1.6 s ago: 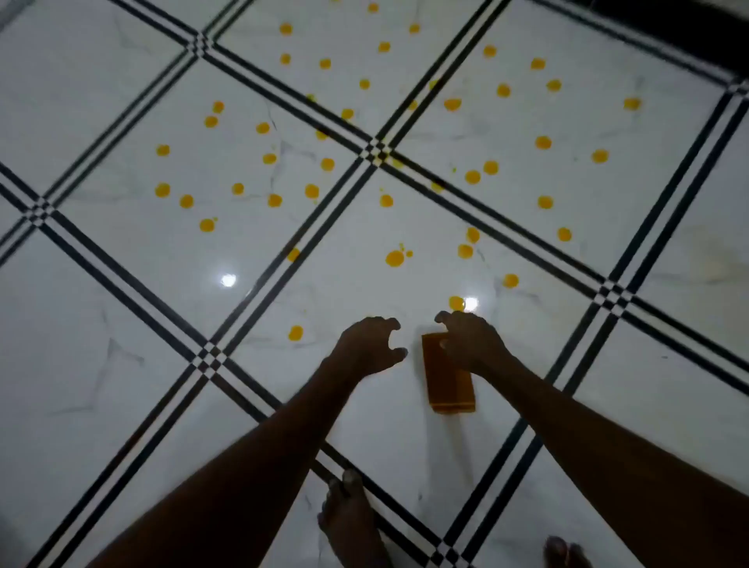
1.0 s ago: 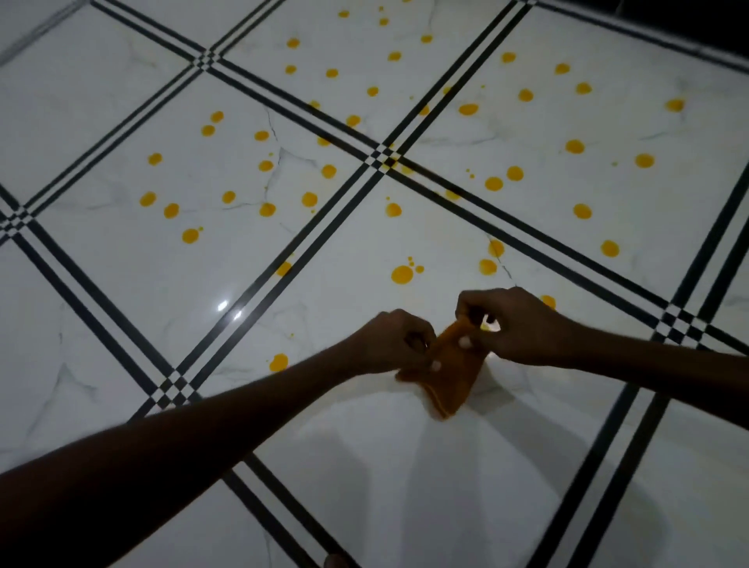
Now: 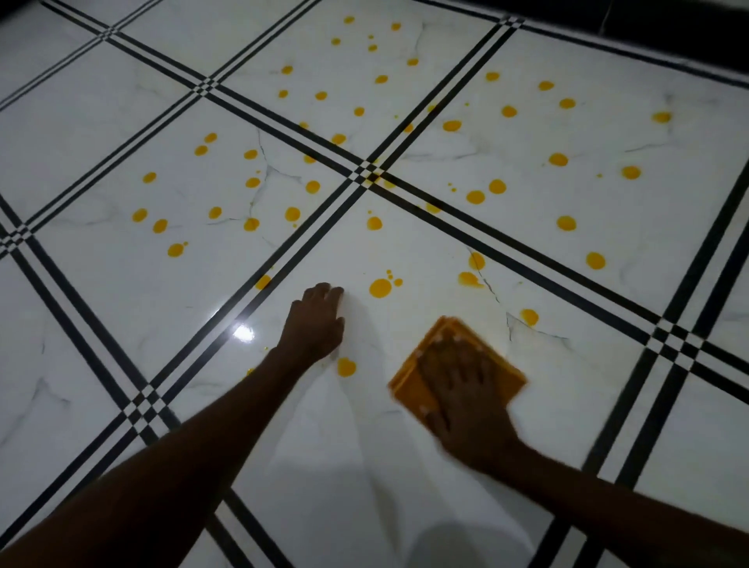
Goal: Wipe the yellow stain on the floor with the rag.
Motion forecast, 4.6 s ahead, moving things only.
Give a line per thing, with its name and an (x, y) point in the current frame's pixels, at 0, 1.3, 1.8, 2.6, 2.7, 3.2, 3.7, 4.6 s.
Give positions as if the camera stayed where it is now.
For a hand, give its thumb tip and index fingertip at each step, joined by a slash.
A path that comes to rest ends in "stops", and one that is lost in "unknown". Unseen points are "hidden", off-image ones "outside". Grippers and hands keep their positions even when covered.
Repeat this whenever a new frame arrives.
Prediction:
orange rag: (456, 377) (451, 329) (453, 285) (402, 274) (424, 268) (370, 320) (281, 322) (276, 317)
left hand: (341, 319)/(336, 289) (340, 330)/(320, 278) (337, 333)/(312, 278) (296, 337)/(302, 297) (298, 342)/(301, 300) (248, 339)/(238, 310) (221, 349)/(197, 308) (214, 357)/(194, 308)
right hand: (422, 405)/(426, 352) (425, 350)/(426, 309) (423, 302)/(426, 261) (370, 294)/(381, 260) (389, 272)/(412, 242) (333, 330)/(356, 295) (256, 350)/(250, 314) (248, 339)/(249, 301)

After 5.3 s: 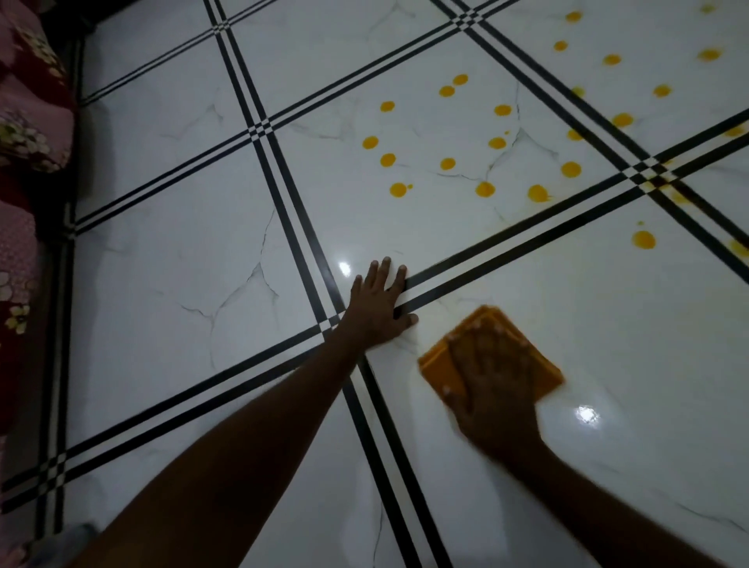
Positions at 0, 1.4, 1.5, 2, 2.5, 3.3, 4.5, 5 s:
orange rag: (490, 367) (636, 242) (667, 240) (649, 272) (675, 233) (699, 246) outside outside
left hand: (415, 314)/(401, 266) (515, 311)/(507, 235) (514, 320)/(507, 239) (505, 321)/(507, 232) (623, 320)/(585, 235) (606, 318)/(581, 234) (665, 318)/(649, 235) (673, 296)/(665, 226)
right hand: (449, 384)/(462, 335) (595, 239)/(617, 205) (622, 232)/(653, 205) (607, 276)/(613, 237) (635, 240)/(644, 204) (644, 248)/(676, 208) (703, 307)/(732, 262) outside

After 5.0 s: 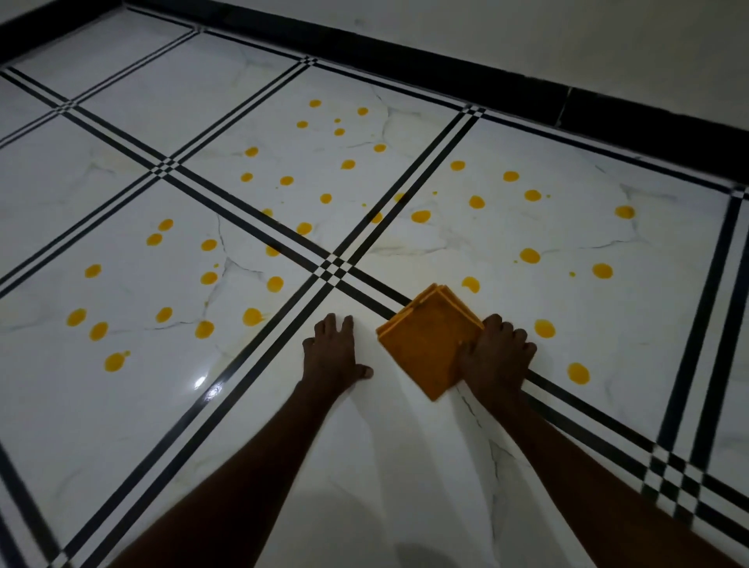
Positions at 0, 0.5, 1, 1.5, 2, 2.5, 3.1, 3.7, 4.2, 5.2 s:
orange rag: (433, 340) (531, 281) (509, 325) (542, 330) (570, 315) (565, 331) (555, 303) (607, 334) (651, 365) (618, 259)
left hand: (372, 370)/(346, 313) (366, 357)/(351, 304) (409, 364)/(390, 307) (410, 389)/(392, 306) (453, 387)/(433, 301) (465, 383)/(453, 293) (467, 382)/(455, 295) (441, 386)/(433, 304) (462, 357)/(458, 301) (480, 294)/(481, 218)
right hand: (472, 349)/(490, 338) (508, 271)/(508, 252) (479, 326)/(496, 293) (502, 320)/(532, 296) (531, 307)/(560, 284) (530, 324)/(563, 297) (521, 305)/(541, 282) (568, 320)/(601, 302) (608, 349)/(643, 329) (583, 246)/(610, 237)

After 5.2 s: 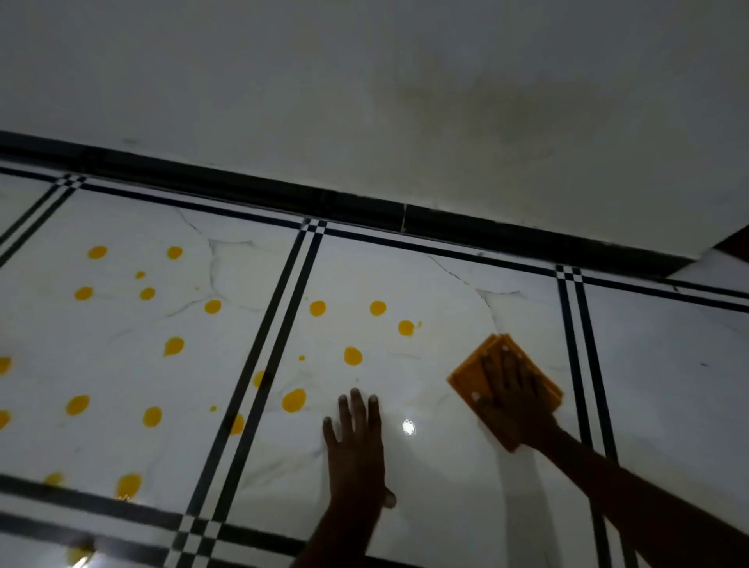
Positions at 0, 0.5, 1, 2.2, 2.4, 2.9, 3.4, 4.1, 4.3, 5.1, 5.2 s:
orange rag: (504, 390) (441, 351) (393, 343) (329, 312) (296, 353) (316, 386) (310, 381) (309, 367) (262, 369) (359, 370) (344, 348)
left hand: (394, 494)/(365, 394) (394, 488)/(376, 389) (388, 482)/(329, 413) (330, 506)/(264, 447) (329, 505)/(261, 445) (325, 513)/(256, 452) (330, 508)/(247, 459) (281, 525)/(187, 488) (279, 525)/(177, 493) (270, 541)/(196, 477) (269, 542)/(205, 466)
right hand: (473, 390)/(487, 355) (411, 366)/(420, 331) (367, 363)/(373, 328) (299, 325)/(310, 293) (269, 376)/(271, 336) (293, 418)/(288, 374) (286, 411)/(280, 368) (284, 399)/(281, 357) (232, 399)/(235, 356) (327, 392)/(336, 353) (306, 370)/(322, 333)

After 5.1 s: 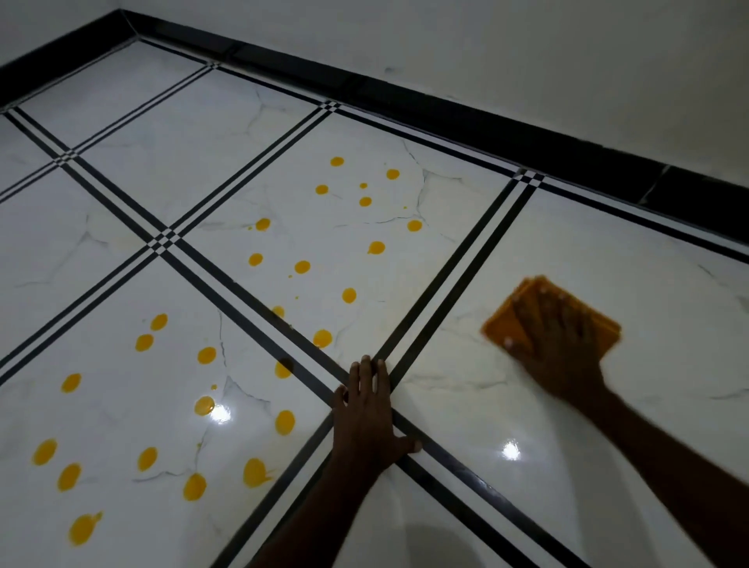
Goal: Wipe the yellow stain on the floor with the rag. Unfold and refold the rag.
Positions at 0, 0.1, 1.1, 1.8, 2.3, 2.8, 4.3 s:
orange rag: (550, 329) (537, 302) (287, 212) (187, 158) (102, 298) (85, 344) (42, 491)
left hand: (422, 437)/(378, 353) (420, 438)/(385, 349) (251, 180)/(249, 169) (101, 258)/(123, 248) (45, 203)/(80, 208) (27, 273)/(40, 271) (5, 552)/(19, 532)
right hand: (510, 335)/(523, 305) (492, 308)/(512, 282) (267, 139)/(271, 152) (193, 8)/(173, 30) (135, 110)/(155, 188) (133, 275)/(149, 272) (107, 467)/(107, 464)

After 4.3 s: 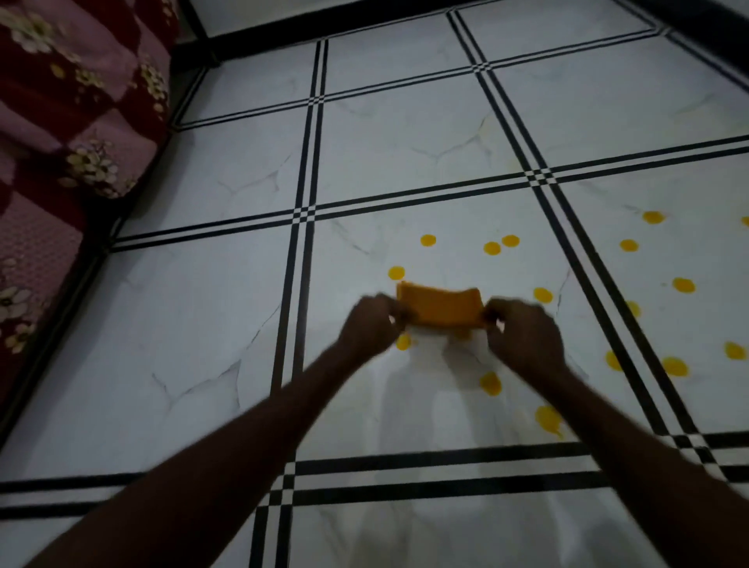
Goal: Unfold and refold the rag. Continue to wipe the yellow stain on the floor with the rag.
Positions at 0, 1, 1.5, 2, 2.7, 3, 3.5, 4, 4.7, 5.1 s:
orange rag: (440, 308) (435, 360) (393, 319) (399, 262) (438, 274) (499, 244) (542, 274) (556, 340) (557, 341) (512, 394)
left hand: (402, 326)/(407, 319) (367, 375)/(355, 312) (340, 332)/(334, 275) (345, 337)/(333, 270) (349, 332)/(333, 267) (401, 314)/(378, 254) (402, 315)/(382, 253) (401, 316)/(385, 259) (453, 382)/(437, 322) (448, 389)/(438, 322)
right hand: (489, 328)/(484, 325) (413, 372)/(425, 332) (377, 331)/(382, 300) (383, 271)/(395, 249) (416, 283)/(438, 256) (476, 245)/(501, 235) (517, 272)/(547, 257) (526, 338)/(560, 315) (537, 342)/(569, 319) (479, 395)/(511, 364)

